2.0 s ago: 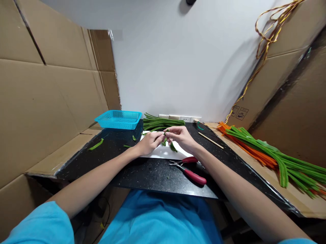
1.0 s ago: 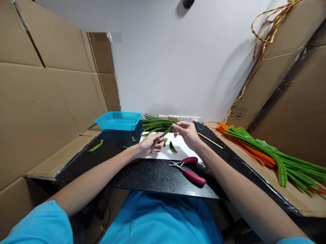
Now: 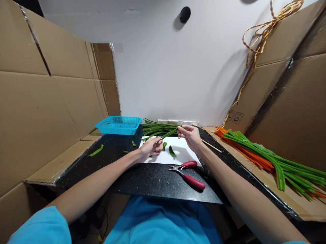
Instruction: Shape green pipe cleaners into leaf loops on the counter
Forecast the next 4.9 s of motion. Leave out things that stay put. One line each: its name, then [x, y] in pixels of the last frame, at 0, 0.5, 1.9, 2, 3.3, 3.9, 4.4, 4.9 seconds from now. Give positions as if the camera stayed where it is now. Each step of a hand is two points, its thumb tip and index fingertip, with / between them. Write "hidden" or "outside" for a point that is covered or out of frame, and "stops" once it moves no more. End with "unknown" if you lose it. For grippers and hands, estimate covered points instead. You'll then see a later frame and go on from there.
bunch of short green pipe cleaners: [168, 134] [171, 134] [172, 134] [172, 134] [170, 136] [169, 136] [167, 141] [165, 142]
left hand: [162, 137]/[159, 143] [167, 139]/[161, 146] [169, 142]/[167, 149] [169, 143]/[167, 149] stops
right hand: [177, 128]/[179, 130] [181, 125]/[183, 127] [181, 125]/[183, 126] [181, 125]/[183, 127] [166, 137]/[167, 140] [166, 135]/[170, 144] [169, 133]/[172, 139] [163, 138]/[169, 148]

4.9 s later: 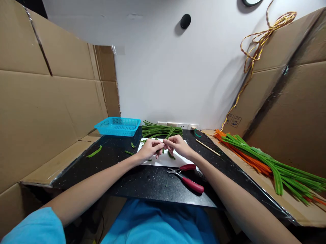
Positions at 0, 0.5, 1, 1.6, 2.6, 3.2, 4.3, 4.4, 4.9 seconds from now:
bunch of short green pipe cleaners: [165, 144] [167, 142] [164, 141] [163, 141] [163, 141] [163, 140] [162, 140] [162, 140] [156, 150]
right hand: [163, 140]/[168, 150] [171, 130]/[174, 140] [169, 133]/[173, 142] [164, 138]/[167, 143] [167, 140]/[169, 143] [164, 138]/[167, 145] [164, 140]/[165, 140] stops

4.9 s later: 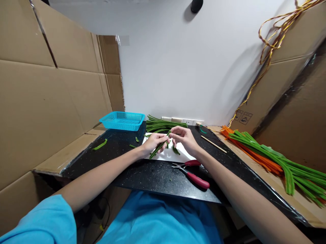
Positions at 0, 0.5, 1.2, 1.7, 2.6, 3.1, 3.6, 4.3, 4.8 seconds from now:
bunch of short green pipe cleaners: [160, 145] [160, 145] [165, 137] [168, 135] [168, 137] [169, 132] stops
left hand: [171, 137]/[168, 143] [170, 136]/[168, 143] [167, 132]/[169, 138] [171, 135]/[168, 138] [170, 134]/[168, 138] stops
right hand: [169, 134]/[171, 134] [170, 134]/[171, 135] [173, 129]/[174, 132] [171, 129]/[172, 136] [173, 128]/[174, 135] [171, 131]/[170, 132] [168, 138]/[166, 133] [169, 136]/[169, 134] [170, 134]/[171, 136]

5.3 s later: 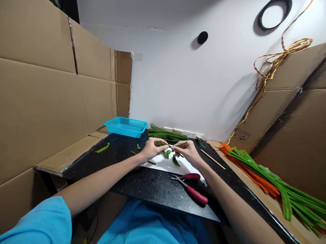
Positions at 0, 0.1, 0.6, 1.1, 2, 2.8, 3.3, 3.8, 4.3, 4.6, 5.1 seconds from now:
left hand: [171, 147]/[169, 146] [172, 148]/[169, 147] [172, 149]/[170, 149] [172, 149]/[170, 150] [169, 149]/[171, 149] [168, 148]/[167, 150] [169, 148]/[170, 149] [168, 145]/[168, 146] [168, 146]/[167, 147] [170, 150]/[169, 152] [170, 151]/[173, 151]

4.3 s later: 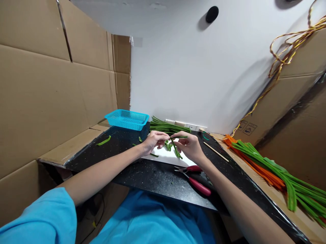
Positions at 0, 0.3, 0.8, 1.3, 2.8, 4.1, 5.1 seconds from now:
left hand: [170, 138]/[170, 139] [173, 142]/[171, 144] [172, 144]/[176, 144] [172, 137]/[170, 140] [174, 139]/[170, 144] [175, 138]/[171, 141] [177, 139]/[171, 141]
right hand: [171, 142]/[171, 139] [171, 143]/[175, 146] [171, 137]/[178, 143] [173, 136]/[175, 139] [175, 140]/[174, 143] [171, 140]/[166, 136] [170, 142]/[166, 133]

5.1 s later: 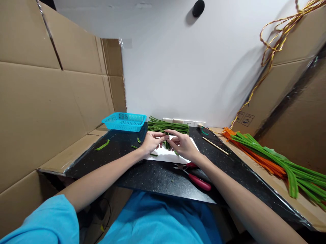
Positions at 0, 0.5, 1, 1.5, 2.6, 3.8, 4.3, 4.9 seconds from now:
bunch of short green pipe cleaners: [167, 136] [165, 133] [165, 133] [173, 145] [169, 135] [169, 136] [168, 133] [169, 133]
left hand: [173, 137]/[169, 139] [167, 130]/[163, 136] [167, 129]/[163, 133] [175, 148]/[169, 149] [169, 136]/[167, 138] [171, 135]/[167, 139] [169, 133]/[166, 134] [170, 134]/[168, 138]
right hand: [167, 141]/[164, 132] [170, 138]/[167, 132] [171, 135]/[172, 136] [177, 139]/[177, 138] [169, 138]/[171, 135] [173, 136]/[170, 140] [173, 132]/[174, 130] [172, 133]/[171, 135]

